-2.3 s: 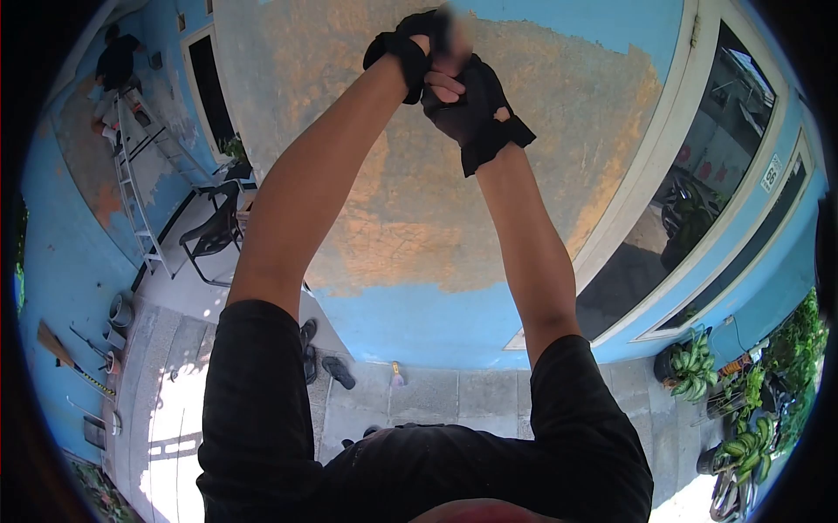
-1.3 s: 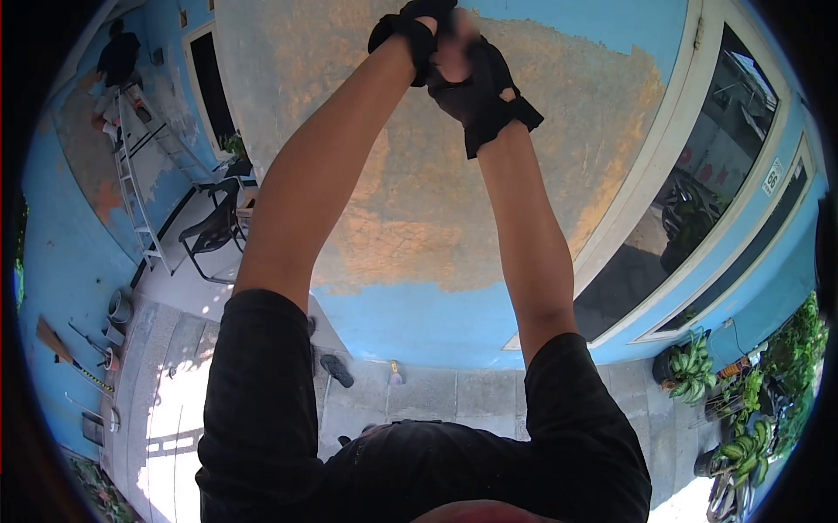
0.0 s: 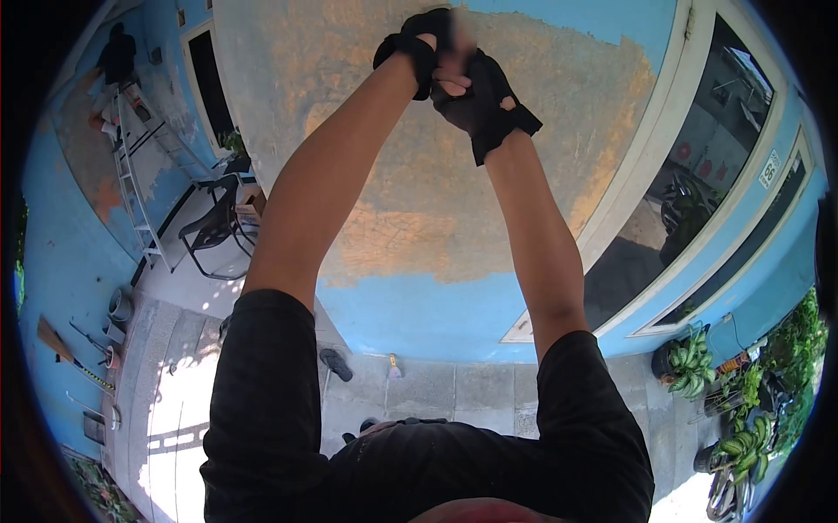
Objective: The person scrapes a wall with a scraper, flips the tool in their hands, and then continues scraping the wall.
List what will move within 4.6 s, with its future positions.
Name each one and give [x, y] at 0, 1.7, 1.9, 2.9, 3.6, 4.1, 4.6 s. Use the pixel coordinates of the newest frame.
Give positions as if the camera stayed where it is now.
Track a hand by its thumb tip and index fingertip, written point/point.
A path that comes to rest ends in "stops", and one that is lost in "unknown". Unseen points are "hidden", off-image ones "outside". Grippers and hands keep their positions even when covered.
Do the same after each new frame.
metal scraper with black handle: [457, 39] [446, 193] [436, 301] [461, 285] [379, 271] [397, 283] [489, 269]
left hand: [451, 5]/[458, 26] [439, 178]/[447, 196] [427, 313]/[446, 314] [425, 313]/[444, 308] [374, 274]/[390, 271] [372, 268]/[385, 261] [427, 318]/[467, 304]
right hand: [458, 33]/[459, 30] [455, 206]/[449, 206] [444, 313]/[444, 304] [456, 304]/[460, 289] [381, 299]/[399, 272] [396, 307]/[402, 290] [473, 289]/[476, 270]

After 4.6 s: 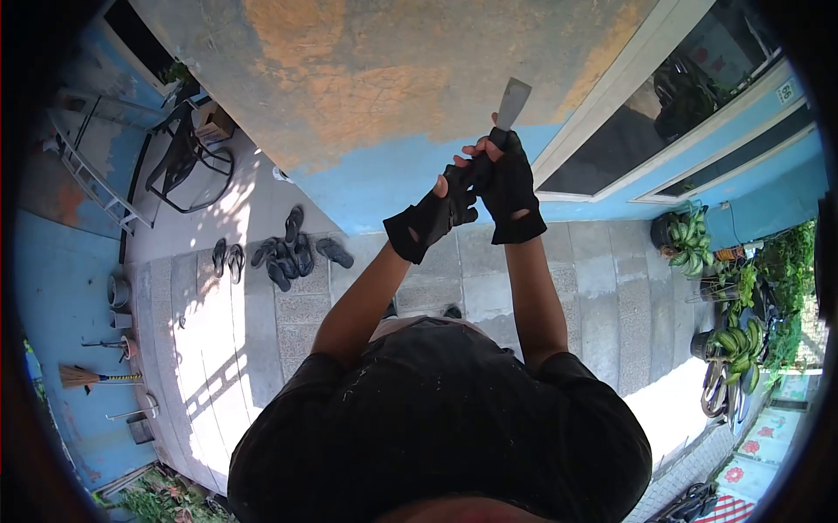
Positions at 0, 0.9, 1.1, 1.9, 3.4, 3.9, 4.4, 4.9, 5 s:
metal scraper with black handle: [504, 120] [482, 122] [458, 140] [448, 138] [428, 157] [446, 161] [422, 139] [434, 50] outside
left hand: [440, 184]/[480, 163] [469, 136]/[492, 126] [462, 133]/[490, 141] [475, 143]/[470, 136] [448, 166]/[439, 160] [473, 165]/[470, 147] [442, 139]/[441, 138] [441, 34]/[470, 53] outside/[484, 4]
right hand: [488, 144]/[488, 122] [486, 152]/[478, 154] [476, 171]/[465, 179] [555, 127]/[480, 106] [546, 122]/[475, 99] [498, 129]/[443, 118] [462, 128]/[418, 133] [432, 111]/[426, 117] [449, 48]/[442, 60]

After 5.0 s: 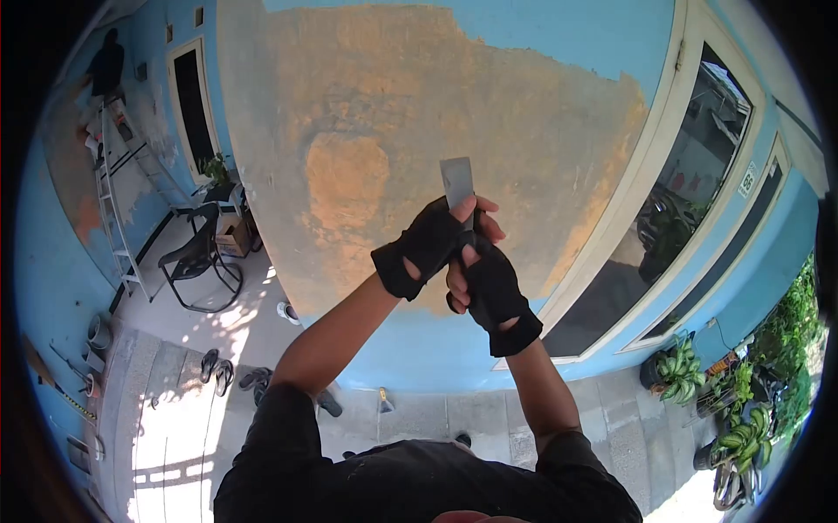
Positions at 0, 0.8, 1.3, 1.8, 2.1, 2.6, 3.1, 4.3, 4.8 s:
metal scraper with black handle: [462, 204] [474, 52] [472, 48] stops
left hand: [470, 201]/[490, 217] [474, 36]/[489, 53] [469, 34]/[485, 49] [471, 28]/[483, 43] [469, 33]/[481, 47] [467, 32]/[480, 47] [470, 32]/[483, 47] [472, 21]/[482, 38] [470, 25]/[481, 41]
right hand: [462, 255]/[457, 263] [492, 64]/[500, 60] [484, 60]/[485, 46] [482, 53]/[481, 35] [480, 59]/[479, 43] [479, 57]/[478, 43] [481, 57]/[484, 46] [478, 49]/[483, 41] unknown

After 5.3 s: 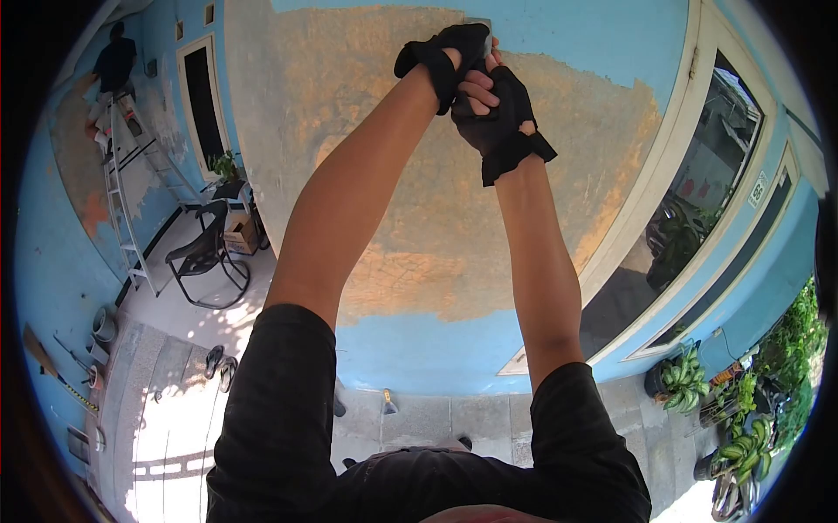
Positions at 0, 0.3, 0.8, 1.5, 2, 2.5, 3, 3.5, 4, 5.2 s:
metal scraper with black handle: [486, 46] [488, 38] [488, 36] [484, 52] [487, 53] [488, 50] [490, 42] [491, 40] [495, 49] [492, 63]
left hand: [485, 28]/[496, 46] [487, 24]/[495, 42] [486, 20]/[493, 39] [489, 27]/[494, 47] [492, 35]/[495, 52] [489, 26]/[495, 46] [493, 23]/[499, 42] [493, 26]/[498, 44] [494, 28]/[501, 47] [494, 42]/[500, 66]
right hand: [490, 57]/[494, 43] [492, 54]/[496, 42] [492, 49]/[500, 50] [488, 59]/[495, 58] [490, 62]/[493, 54] [490, 59]/[498, 55] [492, 53]/[498, 52] [491, 55]/[498, 51] [497, 62]/[503, 54] [496, 81]/[501, 70]

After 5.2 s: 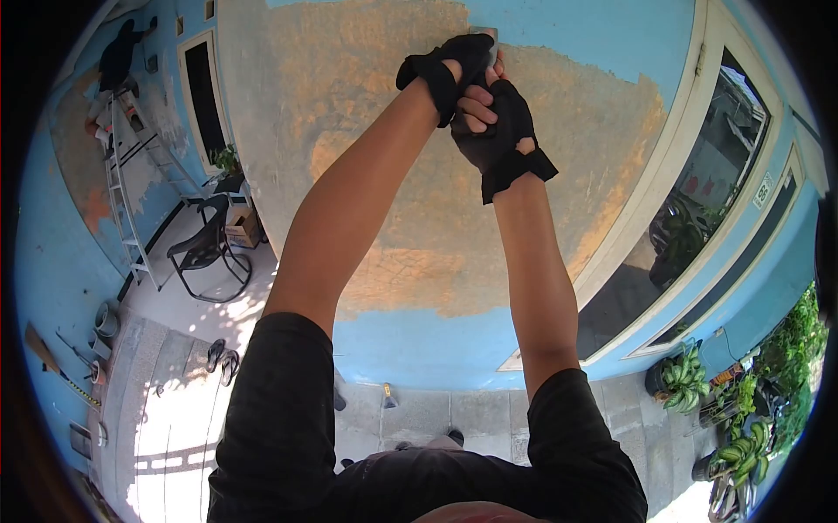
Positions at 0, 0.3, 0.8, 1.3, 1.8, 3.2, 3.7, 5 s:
metal scraper with black handle: [490, 56] [490, 60] [488, 50] [490, 50] [488, 46] [489, 334] [510, 355] [430, 302]
left hand: [493, 35]/[499, 59] [491, 39]/[496, 63] [490, 32]/[495, 53] [492, 32]/[497, 53] [487, 28]/[492, 49] [460, 329]/[483, 332] [486, 381]/[509, 377] [364, 322]/[417, 323]
right hand: [494, 74]/[499, 63] [493, 75]/[498, 69] [490, 66]/[496, 63] [490, 67]/[498, 66] [490, 64]/[499, 61] [486, 353]/[491, 336] [504, 372]/[508, 358] [427, 322]/[433, 307]

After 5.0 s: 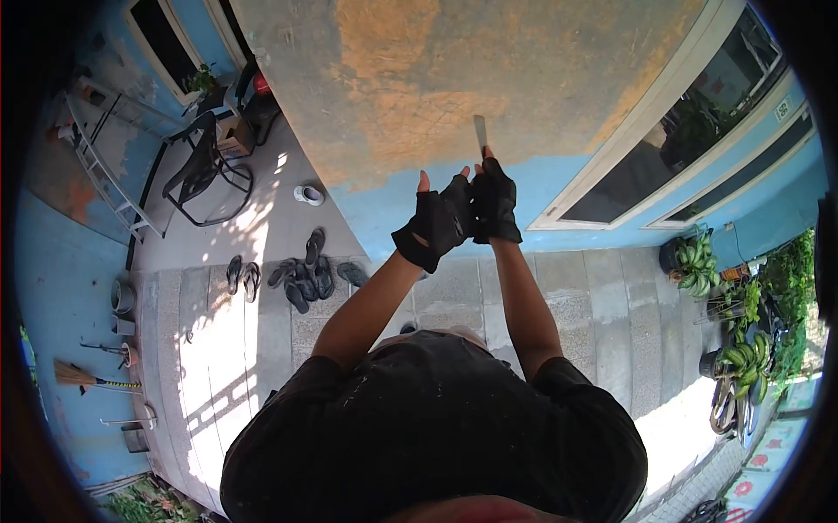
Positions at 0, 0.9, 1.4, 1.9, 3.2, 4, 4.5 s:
metal scraper with black handle: [484, 144] [494, 156] [520, 134] outside outside outside outside
left hand: [416, 171]/[474, 166] [446, 165]/[487, 164] [514, 134]/[529, 134] outside outside outside outside
right hand: [484, 165]/[486, 149] [492, 182]/[504, 160] [530, 162]/[520, 146] outside outside outside outside

